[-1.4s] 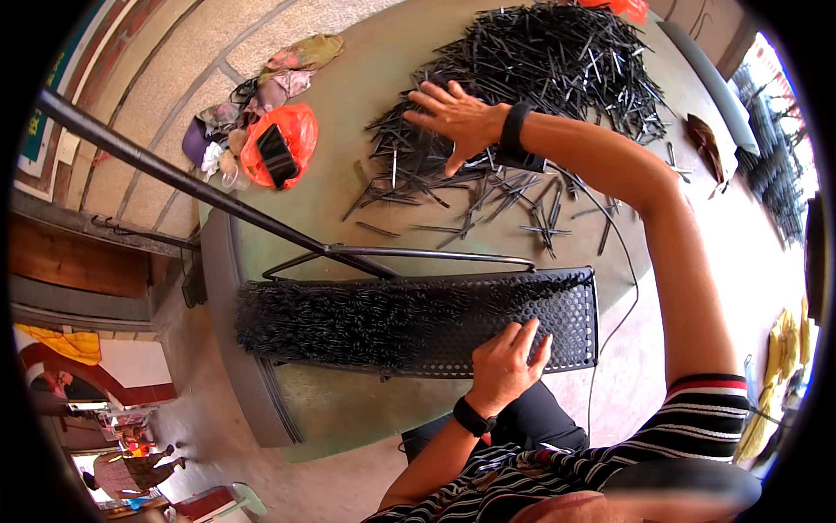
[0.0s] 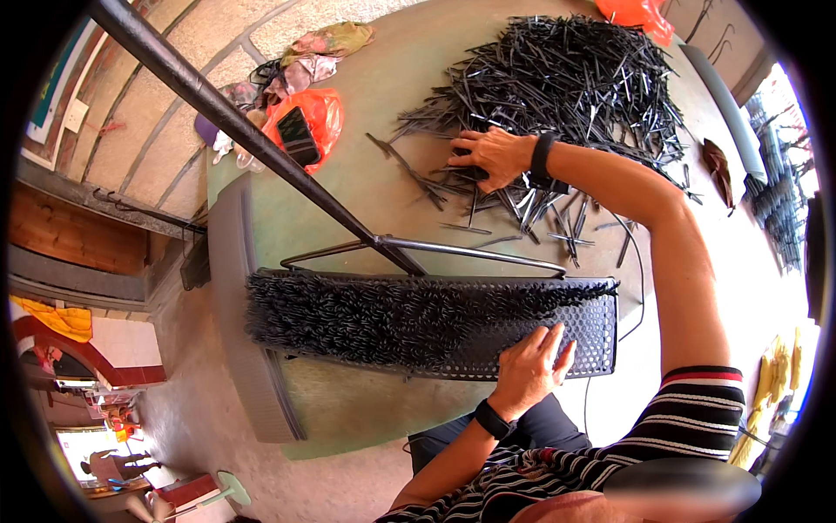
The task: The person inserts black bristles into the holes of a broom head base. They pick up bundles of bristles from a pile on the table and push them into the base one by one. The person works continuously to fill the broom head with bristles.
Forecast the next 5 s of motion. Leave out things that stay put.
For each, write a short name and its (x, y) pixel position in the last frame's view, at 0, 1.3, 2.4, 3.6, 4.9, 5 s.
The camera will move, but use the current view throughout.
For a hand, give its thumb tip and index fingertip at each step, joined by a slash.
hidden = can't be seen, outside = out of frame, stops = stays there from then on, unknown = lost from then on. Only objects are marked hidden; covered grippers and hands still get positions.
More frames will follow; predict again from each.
right hand: (486, 184)/(453, 159) (609, 213)/(599, 185) (657, 212)/(679, 167) (670, 174)/(672, 176) (587, 211)/(595, 163) (590, 204)/(597, 165)

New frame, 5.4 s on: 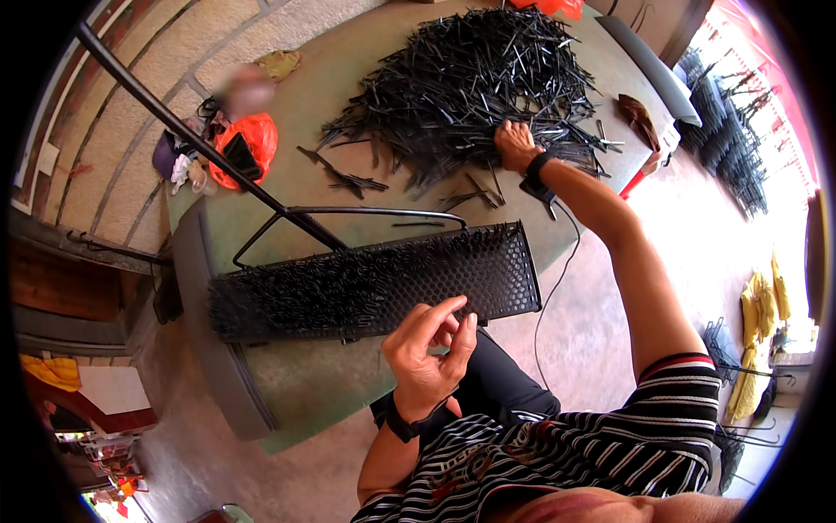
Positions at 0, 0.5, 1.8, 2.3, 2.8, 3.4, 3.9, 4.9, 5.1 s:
bundle of black bristles: hidden hidden (402, 125) (402, 125) (412, 119) (434, 125) (510, 100) (471, 100) (463, 99)
left hand: (469, 315)/(465, 299) (459, 314)/(460, 303) (412, 105)/(418, 109) (387, 101)/(390, 104) (409, 93)/(410, 97) (419, 98)/(418, 102) (403, 105)/(403, 109) (483, 77)/(477, 79) (491, 92)/(473, 84)
right hand: (509, 153)/(506, 136) (508, 135)/(506, 128) (467, 129)/(444, 91) (497, 131)/(498, 127) (462, 107)/(456, 134) (479, 140)/(489, 150) (514, 99)/(515, 115) (500, 91)/(474, 98) (488, 95)/(469, 104)

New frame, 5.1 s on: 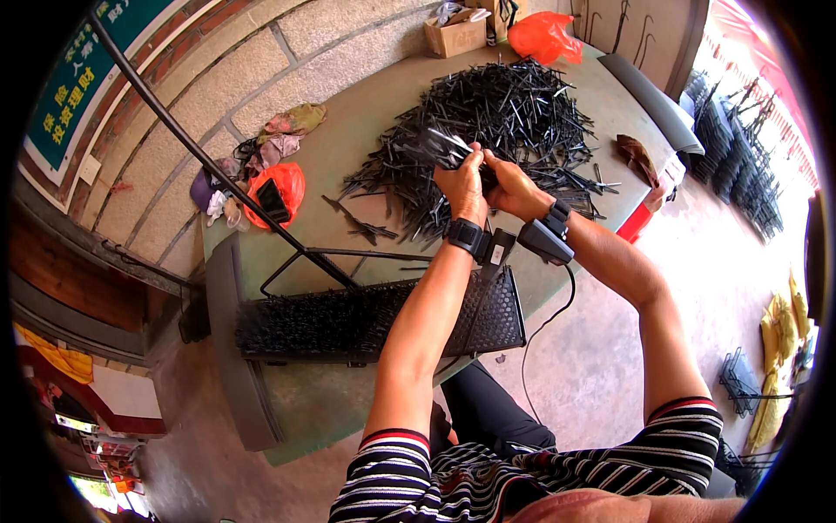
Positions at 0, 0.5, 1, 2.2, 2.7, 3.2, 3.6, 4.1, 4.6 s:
bundle of black bristles: (460, 157) (452, 174) (490, 221) (495, 249) (498, 251) (461, 306) (412, 408) (388, 421) (381, 420)
left hand: (482, 150)/(467, 143) (473, 167)/(471, 160) (500, 206)/(509, 203) (502, 229)/(510, 225) (499, 220)/(509, 224) (478, 313)/(483, 293) (428, 425)/(436, 394) (400, 431)/(403, 410) (386, 413)/(391, 405)
right hand: (482, 152)/(467, 161) (491, 140)/(472, 169) (494, 125)/(483, 141) (504, 126)/(506, 144) (482, 207)/(501, 225) (456, 235)/(451, 236) (415, 356)/(414, 350) (386, 368)/(383, 362) (414, 439)/(391, 421)

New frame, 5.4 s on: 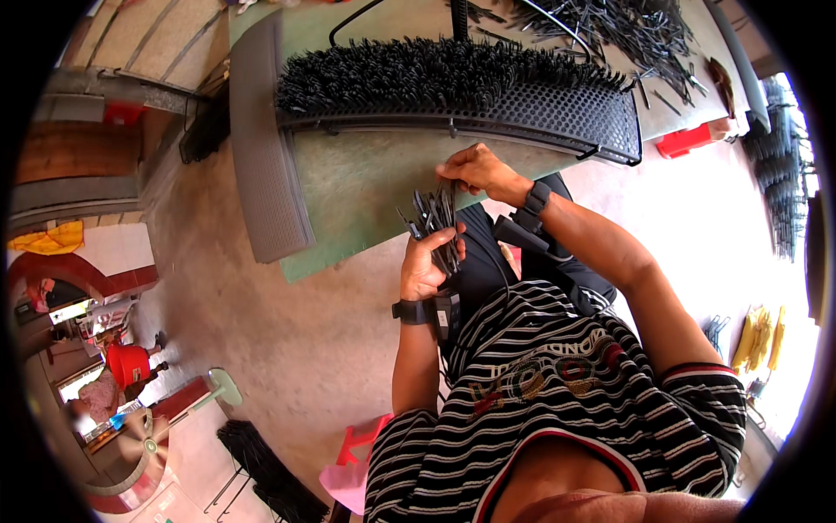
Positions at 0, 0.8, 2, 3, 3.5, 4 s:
bundle of black bristles: (438, 230) (463, 205) (501, 187) (469, 170) (475, 167) (472, 164)
single black bristle: hidden (491, 177) (536, 140) hidden hidden hidden
left hand: (447, 232)/(453, 221) (488, 212)/(484, 205) (524, 208)/(519, 195) (492, 172)/(490, 165) (496, 171)/(491, 162) (497, 170)/(488, 156)
right hand: (438, 172)/(444, 182) (488, 141)/(479, 146) (550, 109)/(537, 120) (589, 82)/(592, 68) (536, 66)/(543, 59) (511, 73)/(521, 71)

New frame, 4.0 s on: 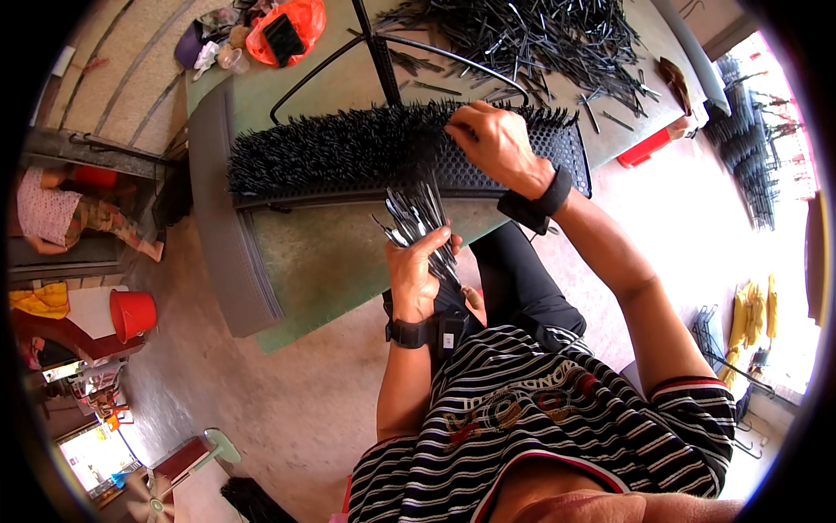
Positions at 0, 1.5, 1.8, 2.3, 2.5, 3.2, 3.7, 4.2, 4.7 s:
bundle of black bristles: (423, 229) (440, 223) (436, 221) (435, 216) (438, 222) (427, 221) stops
single black bristle: hidden (469, 208) (473, 204) (473, 210) (473, 212) (445, 144) hidden hidden hidden
left hand: (447, 232)/(438, 219) (465, 214)/(454, 205) (461, 214)/(452, 204) (460, 215)/(452, 205) (465, 216)/(454, 206) (453, 218)/(442, 208) stops
right hand: (453, 131)/(462, 126) (461, 191)/(470, 204) (477, 180)/(473, 182) (477, 208)/(478, 206) (475, 176)/(474, 181) (454, 134)/(457, 127) (452, 165)/(458, 156) (474, 123)/(482, 107) (459, 136)/(464, 131)

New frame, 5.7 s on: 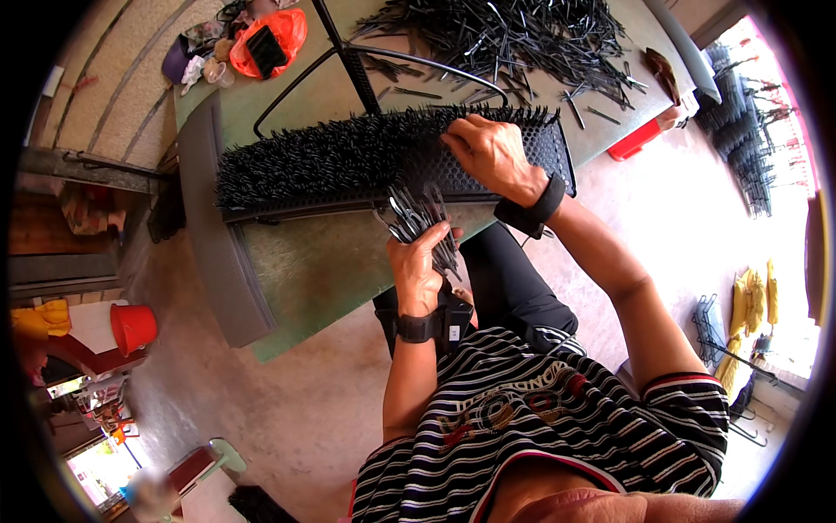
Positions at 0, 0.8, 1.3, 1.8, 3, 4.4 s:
bundle of black bristles: (422, 226) (427, 223) (432, 223) (442, 217) (434, 217) (429, 223)
left hand: (447, 225)/(438, 212) (449, 220)/(442, 210) (455, 217)/(449, 208) (468, 215)/(458, 200) (463, 218)/(453, 207) (452, 221)/(444, 212)
right hand: (446, 143)/(458, 138) (465, 126)/(469, 115) (450, 149)/(457, 147) (492, 126)/(494, 114) (481, 126)/(484, 115) (451, 142)/(452, 134)

